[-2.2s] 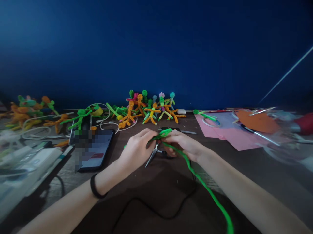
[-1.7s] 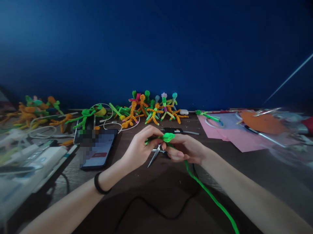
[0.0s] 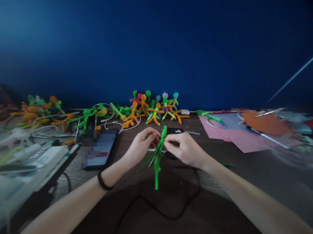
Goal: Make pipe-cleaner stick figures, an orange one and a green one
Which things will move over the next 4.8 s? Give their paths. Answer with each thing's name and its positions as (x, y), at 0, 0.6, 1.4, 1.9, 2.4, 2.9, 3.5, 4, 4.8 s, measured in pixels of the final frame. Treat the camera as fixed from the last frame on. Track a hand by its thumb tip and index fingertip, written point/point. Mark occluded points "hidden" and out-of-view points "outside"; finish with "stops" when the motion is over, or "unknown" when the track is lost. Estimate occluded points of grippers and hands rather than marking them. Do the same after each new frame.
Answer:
green pipe-cleaner stick figure: (160, 145) (163, 137) (162, 138) (161, 141) (160, 139) (163, 141) (163, 142) (163, 144) (164, 147)
left hand: (157, 135)/(159, 137) (163, 143)/(162, 150) (156, 135)/(160, 137) (162, 140)/(158, 147) (162, 138)/(160, 143) (161, 140)/(162, 140) (164, 141)/(163, 140) (164, 138)/(162, 142) (164, 139)/(161, 145)
right hand: (166, 145)/(170, 152) (166, 146)/(169, 153) (165, 143)/(169, 151) (164, 145)/(166, 152) (165, 136)/(167, 144) (168, 139)/(166, 139) (168, 141)/(168, 144) (167, 143)/(163, 144) (161, 146)/(166, 144)

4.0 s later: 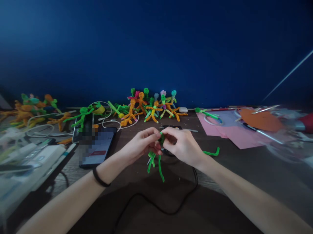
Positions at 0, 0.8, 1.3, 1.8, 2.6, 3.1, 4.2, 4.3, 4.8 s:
green pipe-cleaner stick figure: (161, 141) (162, 144) (159, 156) (160, 150) (160, 143) (161, 145) (161, 146) (161, 146) (160, 139)
left hand: (162, 135)/(160, 139) (161, 136)/(159, 142) (165, 140)/(159, 144) (163, 138)/(159, 143) (158, 138)/(157, 138) (162, 142)/(159, 140) (161, 145)/(161, 147) (161, 146)/(161, 147) (160, 138)/(160, 140)
right hand: (165, 140)/(161, 141) (159, 143)/(164, 142) (158, 147)/(167, 145) (159, 146)/(165, 144) (163, 139)/(164, 140) (165, 142)/(163, 139) (168, 141)/(162, 144) (167, 142)/(161, 145) (167, 139)/(163, 136)

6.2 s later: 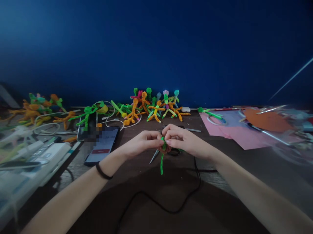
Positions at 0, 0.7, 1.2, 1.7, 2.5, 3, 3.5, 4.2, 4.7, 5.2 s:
left hand: (164, 143)/(161, 147) (162, 136)/(160, 139) (160, 135)/(160, 139) (158, 140)/(158, 144) (160, 137)/(157, 142) (164, 136)/(161, 136) (165, 139)/(162, 141) (159, 136)/(160, 138) (161, 136)/(157, 141) (159, 132)/(161, 133)
right hand: (166, 143)/(170, 147) (164, 140)/(165, 142) (167, 137)/(166, 138) (169, 142)/(168, 145) (166, 139)/(165, 136) (163, 141)/(166, 140) (164, 138)/(166, 141) (166, 136)/(166, 139) (166, 141)/(164, 138) (166, 136)/(167, 132)

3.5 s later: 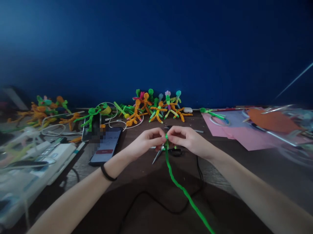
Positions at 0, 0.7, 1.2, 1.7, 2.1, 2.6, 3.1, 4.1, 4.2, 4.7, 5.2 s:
left hand: (168, 140)/(165, 142) (161, 137)/(163, 139) (164, 137)/(160, 142) (161, 133)/(164, 134) (165, 138)/(165, 138) (162, 135)/(163, 137) (163, 136)/(164, 138) (162, 133)/(162, 137) (162, 134)/(162, 137) (163, 136)/(163, 139) (162, 135)/(161, 137)
right hand: (167, 139)/(168, 142) (168, 137)/(168, 140) (168, 142)/(167, 139) (168, 137)/(169, 133) (167, 141)/(168, 137) (168, 137)/(165, 136) (166, 138)/(167, 137) stops

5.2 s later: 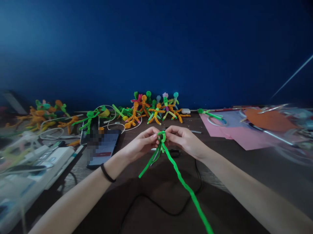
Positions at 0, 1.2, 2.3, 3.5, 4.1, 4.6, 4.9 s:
green pipe-cleaner stick figure: (162, 142) (155, 136) (158, 133) (169, 153) (167, 151) (158, 133) (158, 131)
left hand: (158, 136)/(158, 138) (160, 138)/(162, 139) (158, 133)/(156, 137) (166, 155)/(163, 166) (166, 149)/(163, 159) (158, 135)/(155, 142) (157, 132)/(156, 139)
right hand: (165, 135)/(165, 138) (162, 140)/(160, 138) (161, 141)/(163, 139) (166, 144)/(167, 146) (163, 146)/(165, 150) (164, 140)/(161, 140) (165, 139)/(164, 137)

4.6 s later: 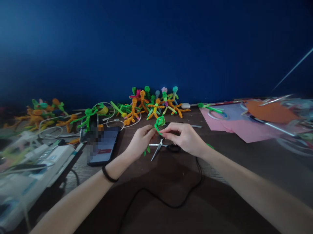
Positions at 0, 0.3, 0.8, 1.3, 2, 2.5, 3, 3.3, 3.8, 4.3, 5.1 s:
green pipe-cleaner stick figure: (157, 128) (157, 126) (163, 130) (170, 150) (160, 130) (158, 126) (169, 139) (158, 127) (157, 128) (160, 131) (162, 134)
left hand: (157, 130)/(155, 137) (156, 127)/(155, 134) (161, 133)/(159, 141) (169, 153)/(165, 164) (158, 133)/(159, 139) (157, 130)/(156, 134) (162, 141)/(164, 147) (160, 130)/(161, 135) (158, 130)/(161, 129) (162, 131)/(161, 133) (161, 132)/(160, 132)
right hand: (163, 135)/(160, 135) (164, 133)/(163, 132) (166, 134)/(168, 136) (164, 143)/(167, 145) (168, 129)/(165, 131) (166, 131)/(166, 134) (168, 129)/(169, 134) (169, 127)/(174, 136) (167, 129)/(170, 139) (168, 129)/(166, 123) (168, 134)/(164, 132)

